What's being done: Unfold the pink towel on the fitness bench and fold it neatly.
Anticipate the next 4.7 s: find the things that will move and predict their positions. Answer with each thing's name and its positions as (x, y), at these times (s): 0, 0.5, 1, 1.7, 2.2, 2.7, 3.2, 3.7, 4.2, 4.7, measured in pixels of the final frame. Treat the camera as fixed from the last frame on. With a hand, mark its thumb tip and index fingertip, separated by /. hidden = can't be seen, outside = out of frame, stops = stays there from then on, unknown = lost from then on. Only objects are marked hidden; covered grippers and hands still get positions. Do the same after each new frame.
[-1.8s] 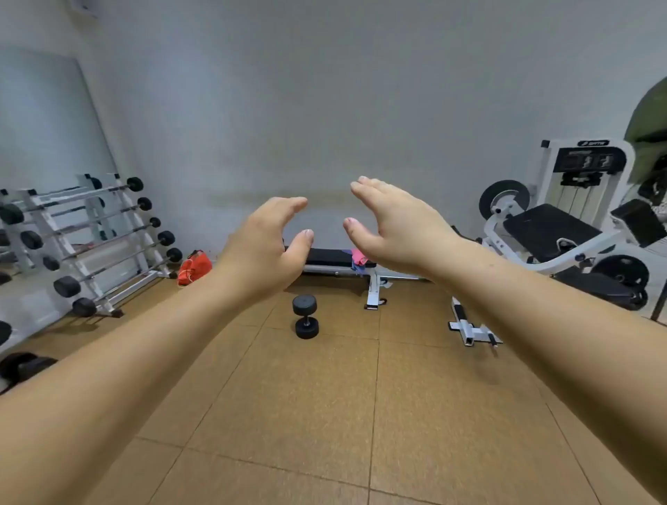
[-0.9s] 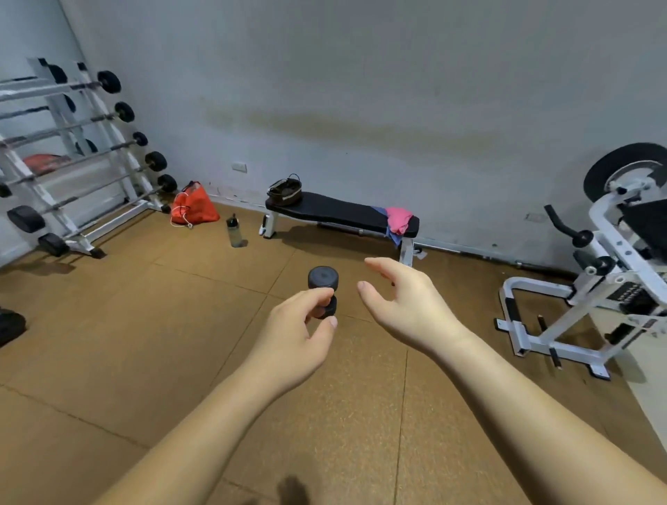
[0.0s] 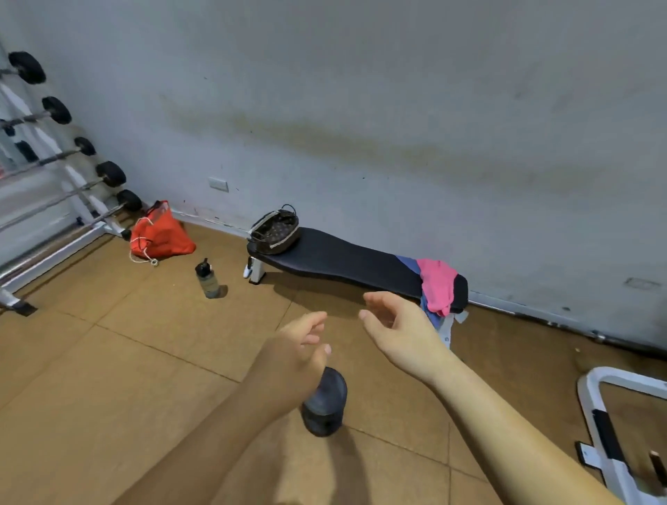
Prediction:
pink towel: (438, 282) (438, 282) (438, 282) (437, 270) (428, 262) (403, 250) (384, 250) (353, 254) (354, 264) (352, 268)
left hand: (324, 342)/(324, 307) (378, 214)/(379, 203) (374, 192)/(377, 187) (399, 256)/(404, 254) (395, 261)/(400, 256) (398, 242)/(404, 240) (381, 226)/(379, 227) (342, 235)/(332, 235) (347, 231)/(346, 232) (346, 259)/(343, 253)
right hand: (361, 312)/(361, 291) (409, 210)/(407, 209) (393, 194)/(392, 203) (417, 268)/(430, 269) (433, 246)/(428, 251) (409, 218)/(405, 225) (411, 215)/(412, 224) (398, 230)/(395, 240) (396, 243)/(397, 252) (364, 265)/(374, 259)

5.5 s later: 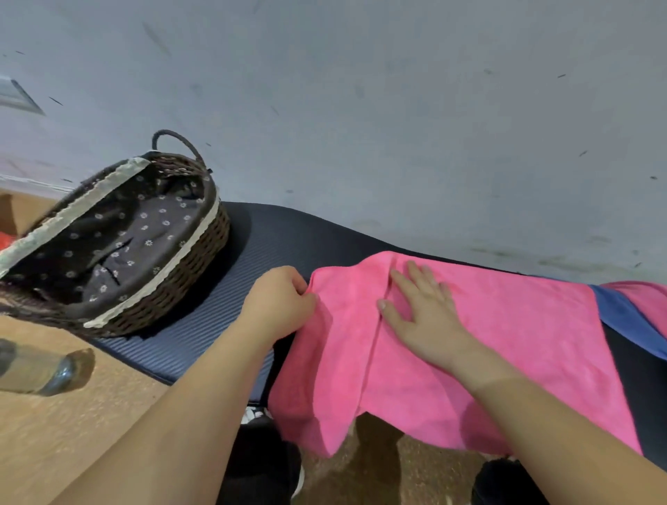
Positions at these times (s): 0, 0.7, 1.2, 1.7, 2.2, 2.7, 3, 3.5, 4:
pink towel: (448, 349) (437, 333) (397, 335) (397, 335) (397, 335) (397, 335) (409, 336) (439, 344) (403, 331)
left hand: (309, 295)/(301, 296) (286, 284)/(277, 268) (274, 324)/(258, 279) (324, 321)/(308, 277) (474, 346)/(471, 303) (637, 477)/(608, 445) (640, 487)/(614, 459) outside/(657, 467) (559, 399)/(558, 414)
right hand: (381, 300)/(391, 266) (363, 305)/(366, 265) (344, 319)/(351, 275) (404, 326)/(410, 284) (533, 335)/(532, 300) (603, 306)/(599, 315) (590, 305)/(593, 313) (656, 290)/(666, 298) (601, 255)/(601, 273)

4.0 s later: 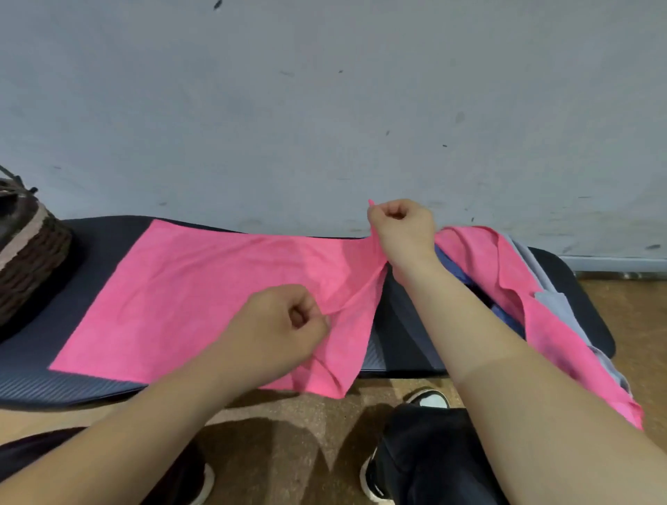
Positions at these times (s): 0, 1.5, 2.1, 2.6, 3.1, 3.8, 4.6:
pink towel: (235, 302) (210, 305) (240, 323) (234, 322) (235, 319) (274, 315) (285, 294)
left hand: (323, 319)/(316, 329) (74, 335)/(53, 353) (86, 337)/(78, 342) (93, 338)/(79, 347) (88, 312)/(81, 318) (229, 333)/(218, 285) (241, 392)/(258, 306)
right hand: (372, 206)/(373, 220) (213, 291)/(233, 256) (184, 228)/(197, 217) (185, 221)/(185, 227) (189, 246)/(196, 235) (289, 301)/(335, 266) (285, 311)/(314, 269)

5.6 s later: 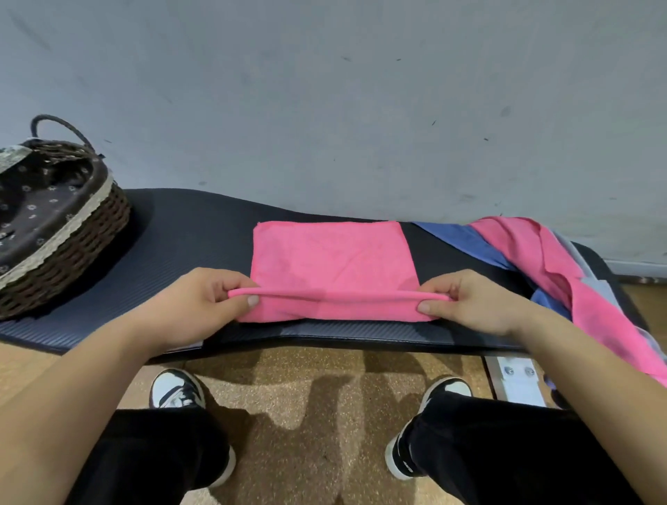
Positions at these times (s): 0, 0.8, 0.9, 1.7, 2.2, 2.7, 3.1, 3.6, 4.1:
pink towel: (333, 271) (334, 263) (334, 259) (321, 259) (301, 255) (342, 270) (342, 269) (330, 268) (319, 261)
left hand: (255, 298)/(264, 301) (265, 235)/(263, 242) (259, 230)/(257, 238) (275, 245)/(266, 243) (267, 206)/(260, 210) (369, 254)/(356, 242) (337, 273)/(324, 252) (314, 254)/(290, 245) (299, 255)/(288, 253)
right hand: (418, 310)/(413, 310) (394, 234)/(393, 241) (397, 231)/(397, 239) (349, 257)/(360, 229) (353, 248)/(357, 238) (371, 248)/(372, 266) (355, 254)/(369, 262) (336, 265)/(344, 229) (335, 277)/(339, 240)

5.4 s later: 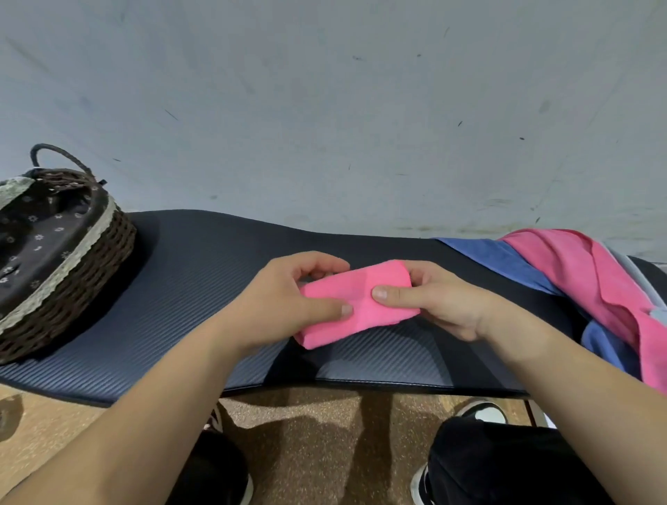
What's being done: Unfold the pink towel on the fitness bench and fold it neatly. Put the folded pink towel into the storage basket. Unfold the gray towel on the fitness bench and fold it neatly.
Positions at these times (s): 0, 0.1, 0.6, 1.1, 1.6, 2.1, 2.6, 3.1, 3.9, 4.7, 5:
pink towel: (354, 302) (348, 298) (213, 272) outside (82, 227) (75, 224) (52, 227) stops
pink towel: (594, 286) (594, 286) (594, 286) (594, 286) (594, 286) (594, 286) (594, 286) (594, 286) (656, 283) (574, 316) (543, 318)
gray towel: (641, 283) (641, 283) (641, 283) (641, 283) (641, 283) (641, 283) (641, 283) (641, 283) (641, 283) (644, 356) (612, 335)
left hand: (348, 310)/(349, 272) (333, 297)/(328, 266) (166, 275)/(167, 273) outside (39, 227)/(28, 237) (93, 226)/(77, 218) (72, 181)/(83, 176) (404, 253)/(413, 253) (511, 306)/(522, 304) (472, 299)/(487, 307) (525, 340)/(531, 306)
right hand: (376, 298)/(362, 283) (366, 291)/(356, 280) (222, 286)/(236, 289) (10, 187)/(56, 196) (58, 187)/(73, 191) (66, 202)/(75, 204) (142, 191)/(143, 201) (426, 240)/(425, 261) (653, 273)/(642, 263) (603, 255)/(609, 244) (605, 302)/(618, 309)

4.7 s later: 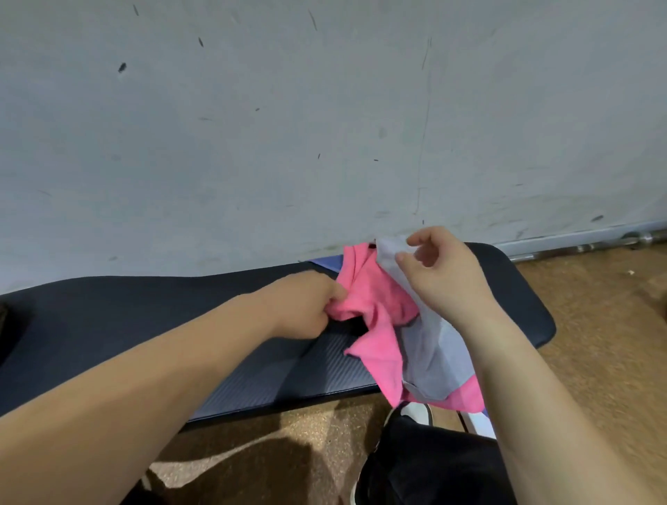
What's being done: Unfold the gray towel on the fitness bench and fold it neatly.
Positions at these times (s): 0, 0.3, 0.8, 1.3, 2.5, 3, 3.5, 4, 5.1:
pink towel: (373, 312) (373, 317) (404, 343) stops
gray towel: (429, 333) (431, 319) (451, 317) (389, 266) (153, 382) (190, 367) (193, 358) (197, 354) (168, 357)
left hand: (314, 313)/(324, 318) (368, 339)/(377, 306) (384, 310)/(401, 301) (295, 207)/(321, 190) (21, 302)/(25, 315) (105, 348)/(110, 329) (45, 353)/(45, 361) (96, 377)/(72, 349) (91, 352)/(73, 320)
right hand: (399, 255)/(408, 245) (431, 290)/(441, 294) (428, 246)/(437, 255) (403, 226)/(410, 239) (287, 245)/(296, 249) (223, 294)/(230, 283) (139, 342)/(157, 306) (127, 357)/(153, 316) (153, 338)/(163, 298)

